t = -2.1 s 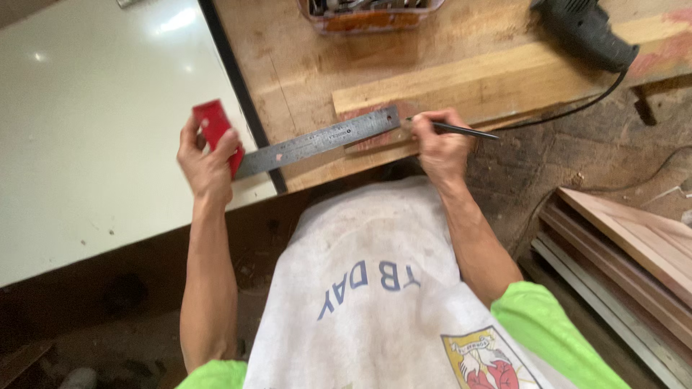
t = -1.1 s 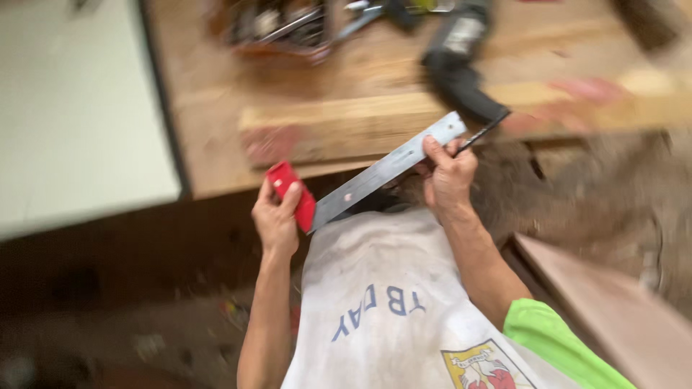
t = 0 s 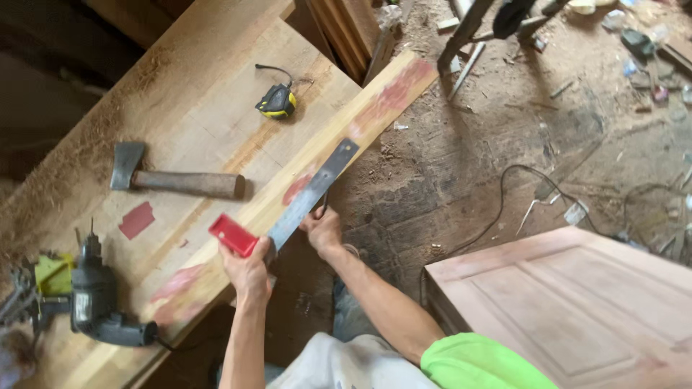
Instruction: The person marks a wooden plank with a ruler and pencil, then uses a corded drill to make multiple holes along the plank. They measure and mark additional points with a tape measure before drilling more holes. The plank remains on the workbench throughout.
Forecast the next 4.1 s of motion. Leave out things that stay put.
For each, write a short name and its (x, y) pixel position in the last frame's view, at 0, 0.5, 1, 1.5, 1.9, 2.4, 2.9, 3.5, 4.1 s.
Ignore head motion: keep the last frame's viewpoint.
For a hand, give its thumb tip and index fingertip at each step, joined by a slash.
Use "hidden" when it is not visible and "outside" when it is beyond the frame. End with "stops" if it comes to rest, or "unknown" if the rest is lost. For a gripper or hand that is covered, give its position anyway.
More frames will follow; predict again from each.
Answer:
steel try square with red handle: (294, 214) (369, 178) (376, 140) (376, 79) stops
black pencil: (325, 201) (469, 115) (462, 70) (437, 3) (437, 3) (429, 7) (420, 9) (411, 16) (414, 20)
left hand: (265, 238)/(234, 227) (330, 200)/(292, 189) (346, 164)/(297, 161) (349, 109)/(317, 111) (353, 101)/(321, 105) (351, 106)/(322, 111) stops
right hand: (305, 213)/(315, 216) (427, 129)/(436, 136) (431, 94)/(431, 96) (424, 35)/(428, 36) (425, 34)/(424, 30) (423, 38)/(426, 35) (405, 32)/(402, 42) (395, 48)/(396, 46) (398, 50)/(398, 51)

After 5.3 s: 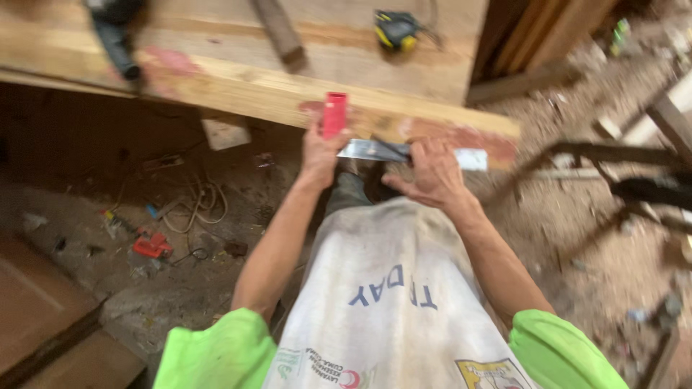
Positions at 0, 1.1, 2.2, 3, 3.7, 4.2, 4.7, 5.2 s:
steel try square with red handle: (378, 150) (147, 8) stops
black pencil: (391, 148) (286, 9) hidden hidden hidden hidden hidden hidden
dark corded drill: (114, 22) (68, 56) (243, 138) (372, 175) (374, 165) (373, 160) stops
long wooden plank with pink patches: (211, 84) (211, 84) (211, 84) (106, 90) (94, 76) stops
left hand: (348, 130)/(331, 110) (130, 96)/(126, 94) (168, 166)/(154, 155) (304, 151)/(316, 102) (316, 159)/(322, 108) stops
right hand: (395, 174)/(416, 153) (183, 114)/(207, 101) (217, 234)/(224, 175) (370, 234)/(381, 208) (367, 216)/(376, 196) (366, 206)/(373, 190) (369, 203)/(379, 177) (367, 205)/(377, 177)

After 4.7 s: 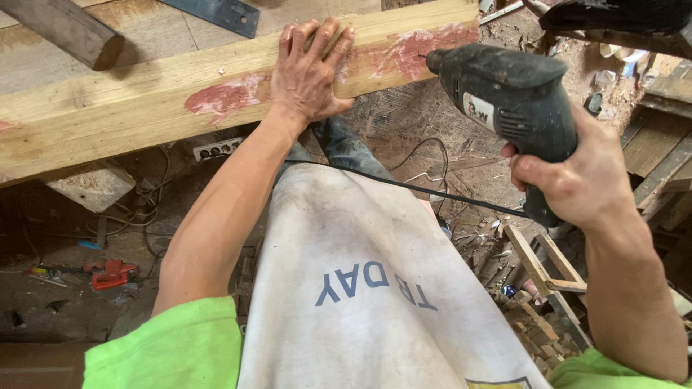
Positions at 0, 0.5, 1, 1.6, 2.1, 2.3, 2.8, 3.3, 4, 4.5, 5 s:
dark corded drill: (510, 103) (509, 105) (507, 101) (504, 101) (498, 101) (497, 98) (486, 88) (494, 99) (512, 119) (497, 106) (495, 96)
left hand: (347, 104)/(347, 30) (348, 104)/(348, 30) (348, 103)/(348, 32) (349, 104)/(349, 34) (349, 104)/(349, 34) (348, 103)/(348, 33) (345, 102)/(345, 31) (348, 104)/(349, 33) (336, 108)/(332, 35) (334, 107)/(333, 36) (338, 104)/(338, 30)
right hand: (518, 164)/(516, 127) (515, 166)/(512, 127) (521, 165)/(515, 122) (516, 162)/(511, 119) (513, 163)/(509, 122) (512, 163)/(506, 121) (499, 148)/(505, 86) (505, 158)/(505, 111) (522, 177)/(515, 134) (505, 165)/(501, 129) (498, 149)/(496, 122)

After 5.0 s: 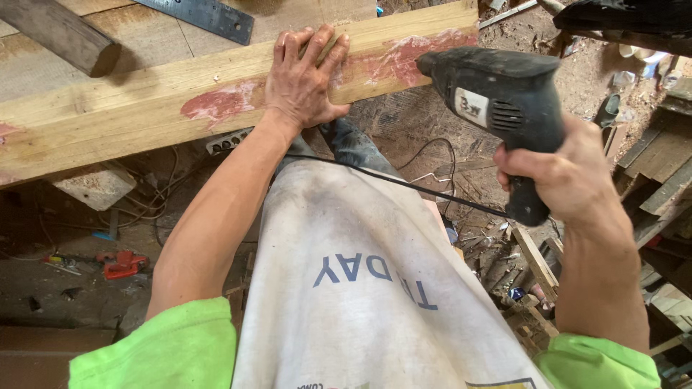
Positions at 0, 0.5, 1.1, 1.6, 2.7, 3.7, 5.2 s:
dark corded drill: (501, 105) (501, 99) (424, 195) outside outside outside outside
long wooden plank with pink patches: (43, 135) (43, 135) (43, 135) (43, 135) (43, 135) (43, 135) outside
left hand: (342, 111)/(342, 37) (347, 108)/(343, 32) (320, 149)/(265, 101) (193, 314)/(184, 308) outside outside outside
right hand: (503, 158)/(502, 131) (509, 159)/(505, 107) (454, 261)/(434, 219) outside/(224, 382) outside outside outside

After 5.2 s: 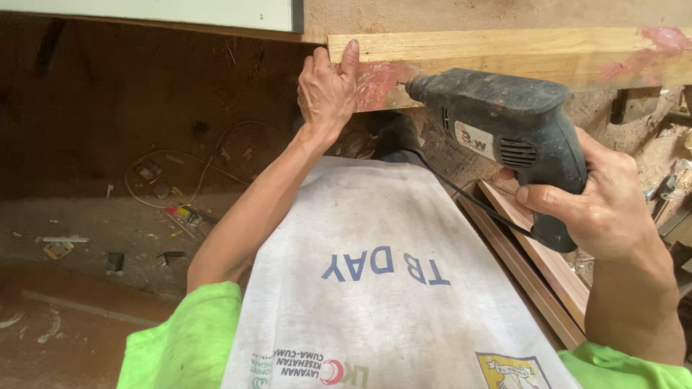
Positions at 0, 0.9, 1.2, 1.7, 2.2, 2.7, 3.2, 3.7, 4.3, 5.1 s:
dark corded drill: (506, 128) (489, 122) (486, 117) (479, 118) (486, 119) (511, 114) (545, 116) outside outside (689, 47)
long wooden plank with pink patches: (654, 57) (655, 63) (655, 63) (655, 63) (655, 63) (655, 63) (655, 63) (655, 63) outside (561, 84)
left hand: (355, 48)/(335, 67) (360, 48)/(335, 67) (360, 50)/(334, 70) (359, 51)/(334, 73) (360, 53)/(333, 74) (357, 56)/(329, 77) (363, 53)/(332, 73) (369, 51)/(334, 71) (384, 72)/(359, 46) (476, 95)/(476, 81)
right hand: (528, 196)/(522, 142) (529, 183)/(528, 99) (531, 179)/(534, 97) (533, 177)/(521, 94) (518, 175)/(510, 96) (521, 170)/(515, 100) (507, 168)/(511, 94) (659, 201)/(665, 134) (633, 182)/(621, 140) (614, 101)/(594, 58)

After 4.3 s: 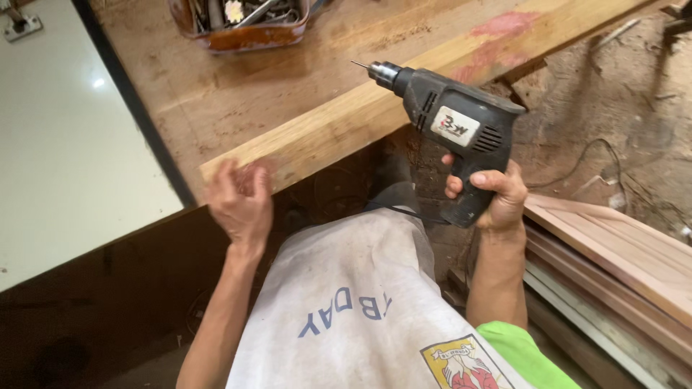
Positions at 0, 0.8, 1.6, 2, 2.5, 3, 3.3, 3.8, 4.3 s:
black pencil: hidden outside outside outside outside outside outside (610, 34) outside
dark corded drill: (460, 124) (434, 64) (424, 55) (435, 77) (465, 8) stops
yellow and black tape measure: hidden outside outside outside outside outside outside (534, 64) (441, 81)
long wooden plank with pink patches: (514, 38) (422, 103) (479, 86) stops
left hand: (263, 169)/(234, 161) (353, 146)/(346, 136) (345, 121)/(337, 119) (411, 115)/(401, 113) (509, 46)/(496, 47) (516, 47)/(503, 48) (569, 32)/(546, 7) (568, 60)/(544, 52) (470, 76)/(438, 82)
right hand: (478, 177)/(461, 141) (448, 107)/(421, 79) (407, 76)/(385, 71) (422, 116)/(420, 128) outside outside outside (567, 61)/(552, 59) outside

